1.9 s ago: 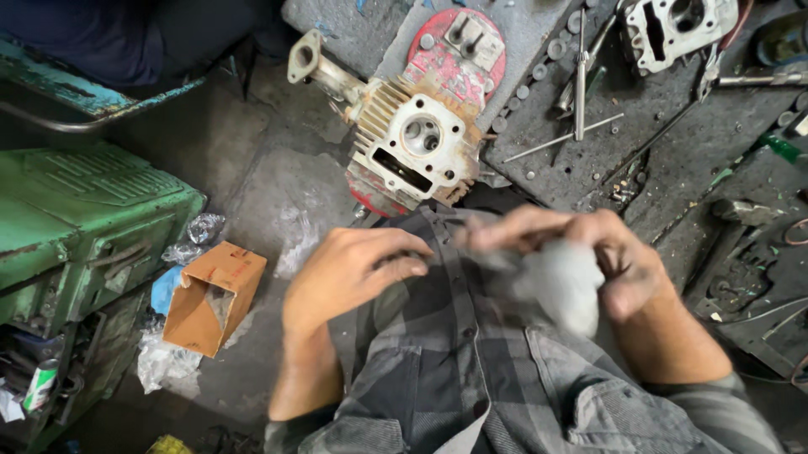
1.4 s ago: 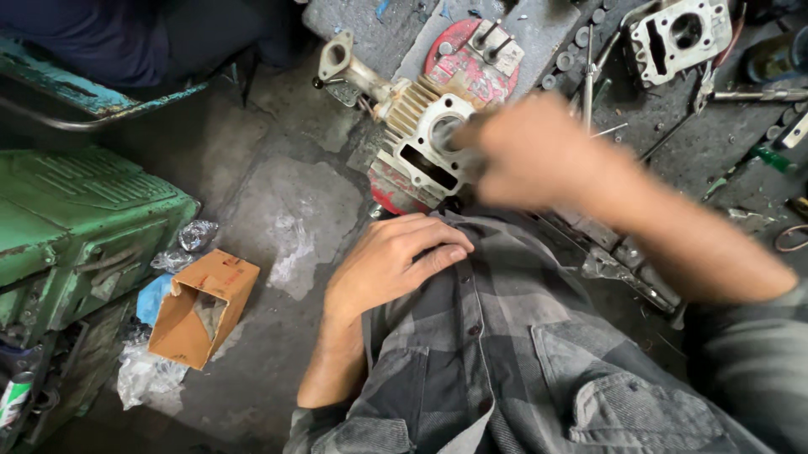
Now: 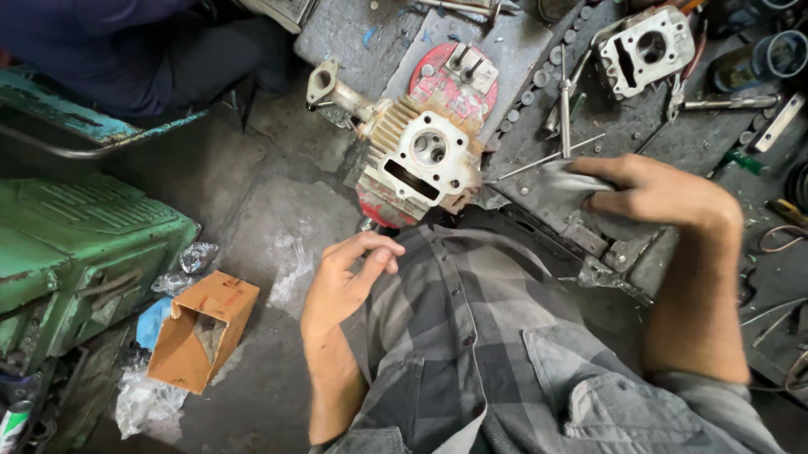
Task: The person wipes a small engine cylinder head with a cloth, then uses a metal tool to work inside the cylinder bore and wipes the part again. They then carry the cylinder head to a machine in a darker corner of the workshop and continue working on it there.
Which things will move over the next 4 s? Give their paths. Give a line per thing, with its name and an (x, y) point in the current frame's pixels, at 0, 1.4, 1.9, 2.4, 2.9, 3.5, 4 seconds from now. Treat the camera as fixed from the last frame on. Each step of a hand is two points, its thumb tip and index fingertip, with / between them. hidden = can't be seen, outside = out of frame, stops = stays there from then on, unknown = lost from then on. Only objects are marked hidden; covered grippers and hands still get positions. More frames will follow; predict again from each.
grey cloth: (571, 187) (622, 177) stops
left hand: (387, 249)/(396, 249) (380, 135)/(381, 112) (381, 136)/(380, 110) (383, 135)/(379, 113) (385, 137)/(382, 110) (385, 135)/(375, 95) (382, 134)/(370, 91)
right hand: (585, 193)/(569, 159) (450, 137)/(475, 117) (435, 133)/(465, 137) (440, 139)/(458, 147) (425, 179)/(437, 154) (422, 186)/(428, 150) (424, 179)/(431, 152)

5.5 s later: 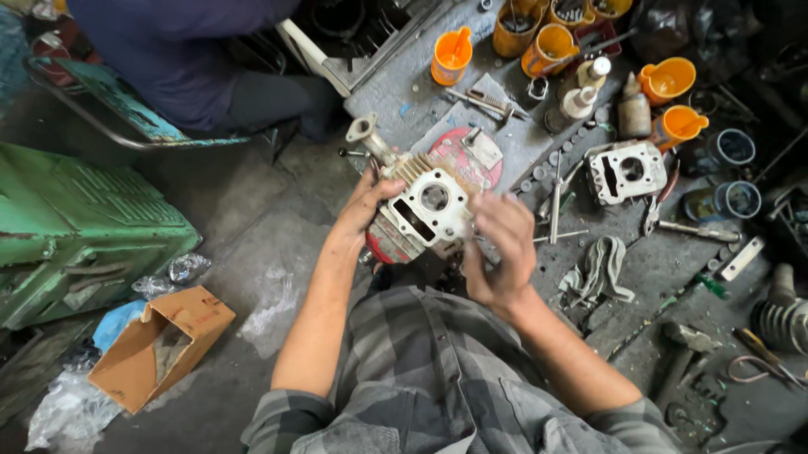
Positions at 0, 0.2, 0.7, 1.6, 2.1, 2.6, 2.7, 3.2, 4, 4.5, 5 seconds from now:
finned cylinder head with intake pipe: (424, 203) (422, 202) (421, 204) (422, 205) (422, 198) (409, 190) (410, 192) (422, 197) (422, 197) (435, 199) (516, 417)
steel vise handle: hidden hidden hidden hidden hidden hidden hidden hidden (377, 267) (334, 223) hidden
left hand: (399, 183)/(395, 150) (399, 184)/(394, 150) (398, 183)/(393, 151) (398, 186)/(398, 154) (400, 181)/(402, 150) (399, 180)/(395, 139) (397, 181)/(394, 139) (358, 177)/(361, 161) (414, 260)/(416, 267) (279, 176)/(300, 166) (410, 342)/(416, 327)
right hand: (437, 238)/(446, 203) (439, 251)/(447, 208) (452, 241)/(442, 204) (434, 255)/(438, 209) (434, 254)/(435, 204) (418, 215)/(414, 167) (419, 206)/(397, 166) (548, 149)/(539, 146) (503, 208)/(475, 212) (463, 230)/(449, 218) (527, 452)/(553, 429)

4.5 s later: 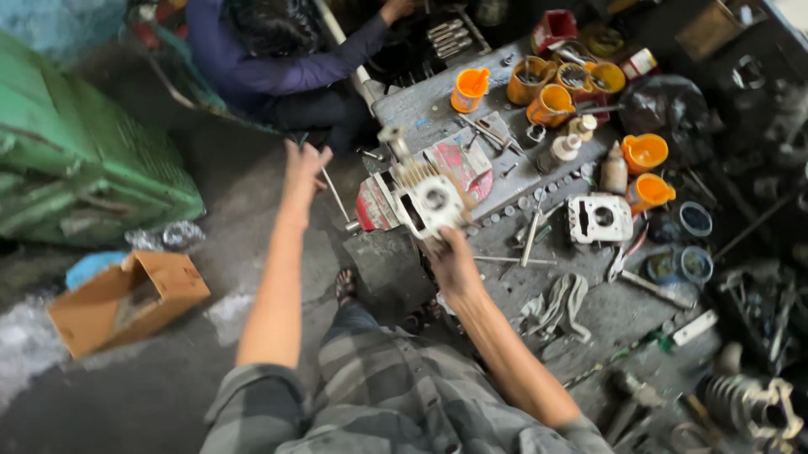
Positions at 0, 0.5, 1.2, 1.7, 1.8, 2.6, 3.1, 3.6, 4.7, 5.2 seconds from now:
finned cylinder head with intake pipe: (429, 202) (453, 441) outside outside outside hidden hidden hidden outside outside
left hand: (303, 136)/(323, 141) (371, 329)/(381, 319) outside outside outside outside outside outside outside outside
right hand: (446, 232)/(437, 222) outside outside outside outside outside outside outside outside outside

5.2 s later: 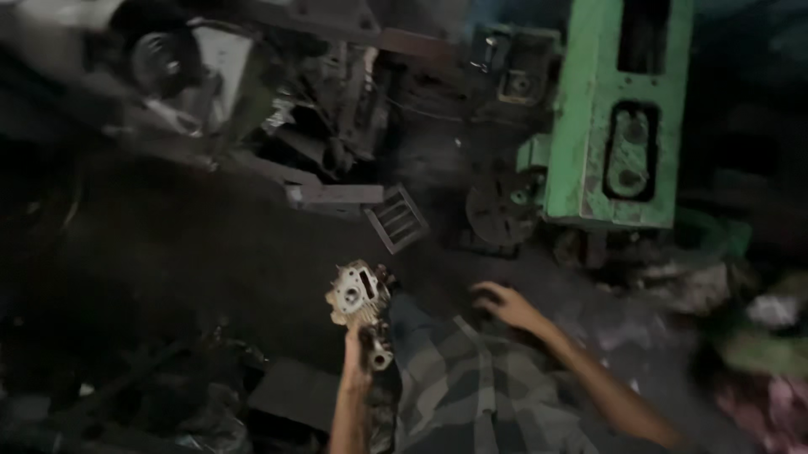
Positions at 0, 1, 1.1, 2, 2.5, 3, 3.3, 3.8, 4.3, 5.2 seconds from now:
finned cylinder head with intake pipe: (359, 294) (395, 218) (393, 220) (407, 209) (428, 207) (444, 223) (449, 209) (447, 198) hidden hidden
low slatted metal stool: (396, 218) (396, 218) (408, 216) (429, 323) hidden hidden hidden hidden hidden hidden
metal chuck key: hidden hidden hidden hidden (532, 238) (532, 238) (536, 237) (543, 235) stops
drill chuck: hidden hidden hidden hidden (539, 219) (539, 219) (539, 219) (539, 219) (539, 219) (545, 203)
left hand: (361, 308)/(380, 315) (402, 206)/(415, 215) (398, 208)/(410, 219) (401, 221)/(407, 228) (432, 213)/(434, 211) (457, 213)/(459, 214) (452, 206)/(455, 207) (452, 213)/(457, 215) (539, 178)/(543, 172) (549, 187)/(551, 180)
right hand: (471, 297)/(463, 283) (403, 241)/(403, 240) (404, 230)/(404, 229) (440, 290)/(440, 281) (475, 237)/(479, 237) (519, 251)/(530, 250) (537, 229)/(546, 225) (529, 226)/(537, 232) (548, 226)/(555, 221) (548, 234)/(550, 230)

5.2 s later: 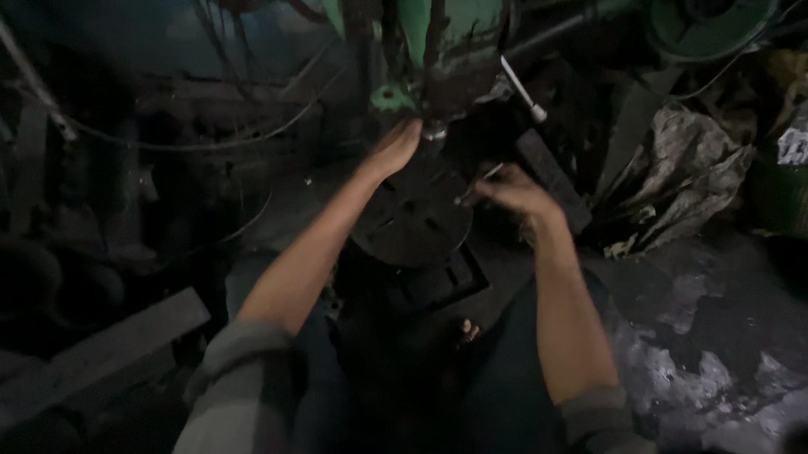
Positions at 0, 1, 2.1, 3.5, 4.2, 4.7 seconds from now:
round slotted drill press table: (412, 212) (412, 212) (412, 212) (412, 212) (410, 212) (457, 199)
metal chuck key: (477, 184) (446, 187) (446, 148) (399, 256) (353, 201) (347, 200)
drill chuck: (433, 136) (437, 153) (445, 163) hidden hidden hidden
left hand: (420, 104)/(421, 110) (430, 188)/(425, 191) (453, 156)/(444, 140) (394, 259)/(402, 250) (356, 204)/(358, 198) (347, 206)/(349, 199)
right hand: (472, 182)/(472, 182) (454, 200)/(456, 187) (491, 144)/(529, 127) (402, 270)/(403, 265) (456, 262)/(435, 250) (529, 207)/(528, 211)

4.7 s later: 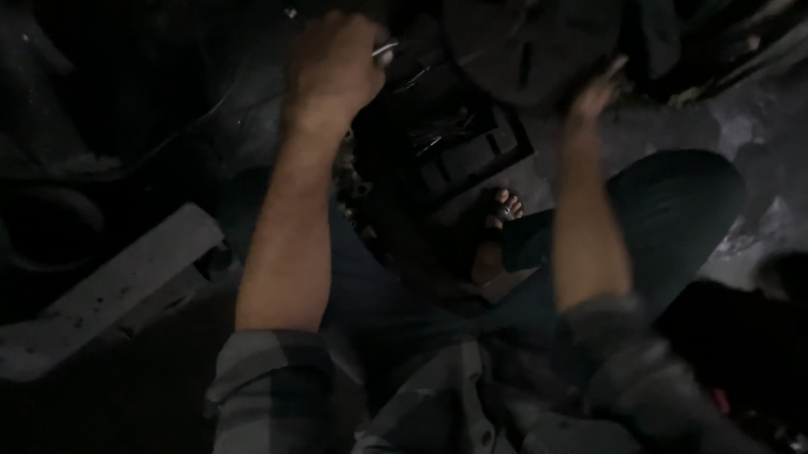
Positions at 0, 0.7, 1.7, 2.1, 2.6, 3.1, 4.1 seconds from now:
metal chuck key: (385, 49) (377, 70) (386, 81) hidden hidden hidden hidden
left hand: (381, 58)/(380, 45) (361, 84)/(353, 82) (389, 87)/(380, 75) (409, 96)/(403, 79) (510, 2)/outside outside outside
right hand: (647, 51)/(628, 52) (366, 99)/(355, 74) (415, 68)/(402, 46) (462, 75)/(458, 48) outside outside outside

